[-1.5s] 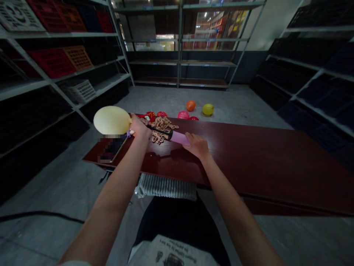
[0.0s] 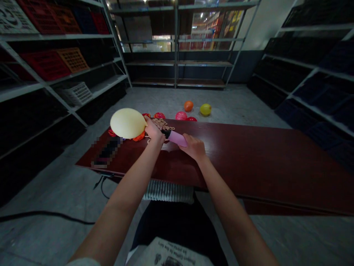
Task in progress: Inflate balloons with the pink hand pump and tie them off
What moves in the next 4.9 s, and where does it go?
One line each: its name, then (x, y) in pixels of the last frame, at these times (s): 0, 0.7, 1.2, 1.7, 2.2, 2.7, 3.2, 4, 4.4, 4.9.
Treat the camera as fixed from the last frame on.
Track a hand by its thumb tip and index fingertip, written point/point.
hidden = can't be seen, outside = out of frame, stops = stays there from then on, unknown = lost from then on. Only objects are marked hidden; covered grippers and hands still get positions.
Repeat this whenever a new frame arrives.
pale yellow balloon: (128, 123) (73, 93) (140, 84) (127, 118) (82, 128) (86, 76) (144, 104) (77, 125) (82, 76) (136, 98)
pink hand pump: (174, 137) (172, 133) (186, 128) (176, 136) (168, 142) (182, 131) (187, 132) (169, 142) (176, 134) (185, 132)
left hand: (147, 114)/(153, 125) (109, 91)/(120, 106) (162, 92)/(167, 105) (151, 117)/(154, 124) (114, 120)/(117, 129) (126, 80)/(137, 98) (162, 106)/(170, 117) (108, 118)/(116, 129) (118, 81)/(129, 100) (165, 101)/(170, 114)
right hand: (182, 144)/(183, 136) (181, 143)/(184, 135) (187, 139)/(192, 132) (182, 143)/(185, 135) (179, 148)/(180, 139) (186, 142)/(190, 133) (191, 141)/(194, 135) (179, 148)/(181, 141) (181, 145)/(185, 137) (185, 141)/(189, 132)

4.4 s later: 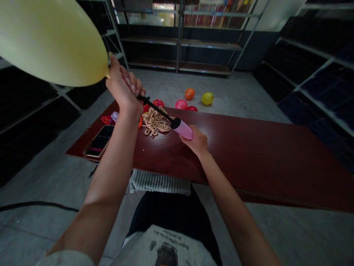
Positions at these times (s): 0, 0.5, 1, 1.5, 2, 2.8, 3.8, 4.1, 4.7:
pale yellow balloon: (51, 38) (130, 78) (108, 106) (48, 117) outside (116, 101) outside (166, 58) (119, 40)
pink hand pump: (177, 125) (187, 123) (171, 131) (165, 136) (188, 120) (175, 128) (186, 119) (193, 121) (172, 129)
left hand: (105, 54)/(121, 80) (166, 85)/(171, 102) (137, 107)/(144, 120) (94, 107)/(103, 121) (145, 22)/(151, 61) (146, 100)/(149, 111) (147, 18)/(154, 55) (188, 77)/(189, 92) unknown
right hand: (181, 136)/(185, 128) (186, 132)/(190, 123) (179, 137)/(182, 130) (178, 140)/(180, 134) (186, 132)/(192, 127) (180, 135)/(184, 131) (183, 133)/(189, 128) (188, 129)/(194, 127) (180, 137)/(184, 130)

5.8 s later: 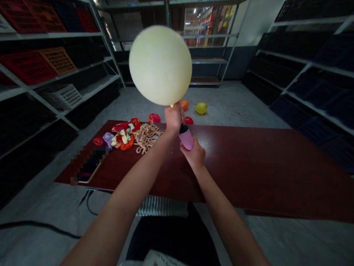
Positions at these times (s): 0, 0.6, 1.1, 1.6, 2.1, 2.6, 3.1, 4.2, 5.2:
pale yellow balloon: (160, 65) (106, 119) (45, 95) (146, 47) (110, 126) (15, 107) (105, 45) (22, 105) (115, 90)
pink hand pump: (185, 136) (167, 145) (162, 144) (185, 135) (166, 143) (160, 141) (177, 129) (159, 139) (169, 133)
left hand: (175, 88)/(175, 107) (136, 118)/(139, 131) (97, 92)/(104, 112) (174, 80)/(174, 102) (139, 118)/(140, 131) (83, 100)/(94, 119) (148, 72)/(156, 90) (90, 100)/(98, 114) (145, 105)/(146, 114)
right hand: (182, 144)/(188, 141) (173, 152)/(177, 146) (170, 151)/(174, 146) (181, 143)/(188, 140) (174, 150)/(178, 145) (171, 148)/(174, 142) (177, 139)/(183, 136) (169, 146)/(171, 140) (173, 143)/(176, 136)

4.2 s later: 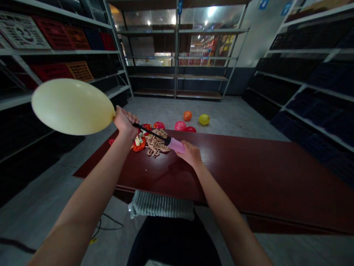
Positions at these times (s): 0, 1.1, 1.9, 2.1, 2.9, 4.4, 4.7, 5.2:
pale yellow balloon: (73, 106) (137, 98) (86, 93) (135, 107) (116, 116) (119, 123) (95, 118) (123, 98)
pink hand pump: (170, 143) (178, 138) (179, 140) (183, 139) (180, 142) (180, 142) (178, 144) (183, 140)
left hand: (118, 106)/(124, 116) (159, 112)/(160, 120) (132, 102)/(137, 114) (160, 109)/(162, 120) (150, 118)/(149, 127) (149, 120)/(152, 130) (129, 115)/(132, 126) (155, 107)/(161, 119)
right hand: (176, 150)/(179, 145) (181, 148)/(183, 141) (188, 149)/(189, 141) (190, 150)/(192, 142) (191, 149)/(191, 142) (189, 149)/(190, 143) stops

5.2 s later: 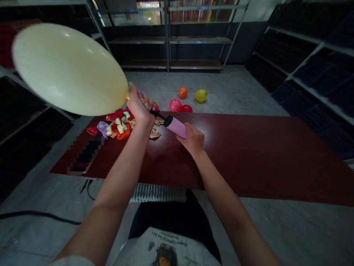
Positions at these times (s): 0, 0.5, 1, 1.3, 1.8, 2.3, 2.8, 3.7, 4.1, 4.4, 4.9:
pale yellow balloon: (70, 69) (89, 75) (20, 112) (9, 77) (120, 96) (91, 113) (19, 95) (81, 78) (51, 109) (3, 110) (104, 78)
pink hand pump: (172, 123) (170, 126) (161, 131) (164, 127) (177, 123) (166, 129) (159, 128) (167, 126) (163, 131) (160, 129) (177, 124)
left hand: (130, 83)/(140, 99) (142, 101)/(146, 113) (96, 103)/(100, 113) (84, 82)/(94, 97) (153, 96)/(158, 108) (129, 103)/(131, 116) (86, 92)/(90, 106) (135, 100)/(138, 111) (107, 106)/(109, 118) (80, 94)/(92, 109) (148, 94)/(154, 107)
right hand: (180, 134)/(184, 126) (178, 134)/(181, 126) (175, 137)/(177, 130) (177, 135)/(179, 127) (182, 134)/(186, 127) (178, 135)/(179, 129) (176, 135)/(175, 129) (177, 133)/(180, 127) (176, 137)/(178, 129) (175, 136)/(176, 128) (181, 134)/(184, 125)

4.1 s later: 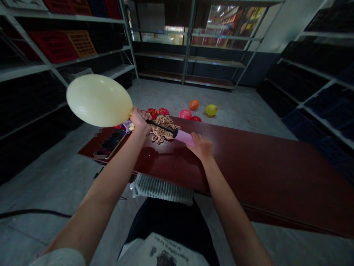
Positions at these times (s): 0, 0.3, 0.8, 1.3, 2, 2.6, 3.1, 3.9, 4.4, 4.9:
pale yellow balloon: (100, 100) (75, 96) (146, 83) (124, 72) (74, 47) (142, 93) (99, 96) (127, 35) (138, 82) (100, 94)
pink hand pump: (179, 134) (178, 132) (193, 130) (181, 132) (181, 131) (191, 129) (180, 132) (197, 124) (193, 127) (183, 134)
left hand: (137, 106)/(138, 115) (123, 92)/(130, 105) (175, 100)/(179, 112) unknown
right hand: (190, 142)/(192, 136) (188, 141)/(190, 134) (194, 140)/(198, 132) (190, 140)/(192, 134) (186, 141)/(189, 134) (193, 139)/(198, 133) (188, 140)/(190, 135) (197, 136)/(203, 130) (196, 137)/(200, 131) (192, 142)/(193, 135)

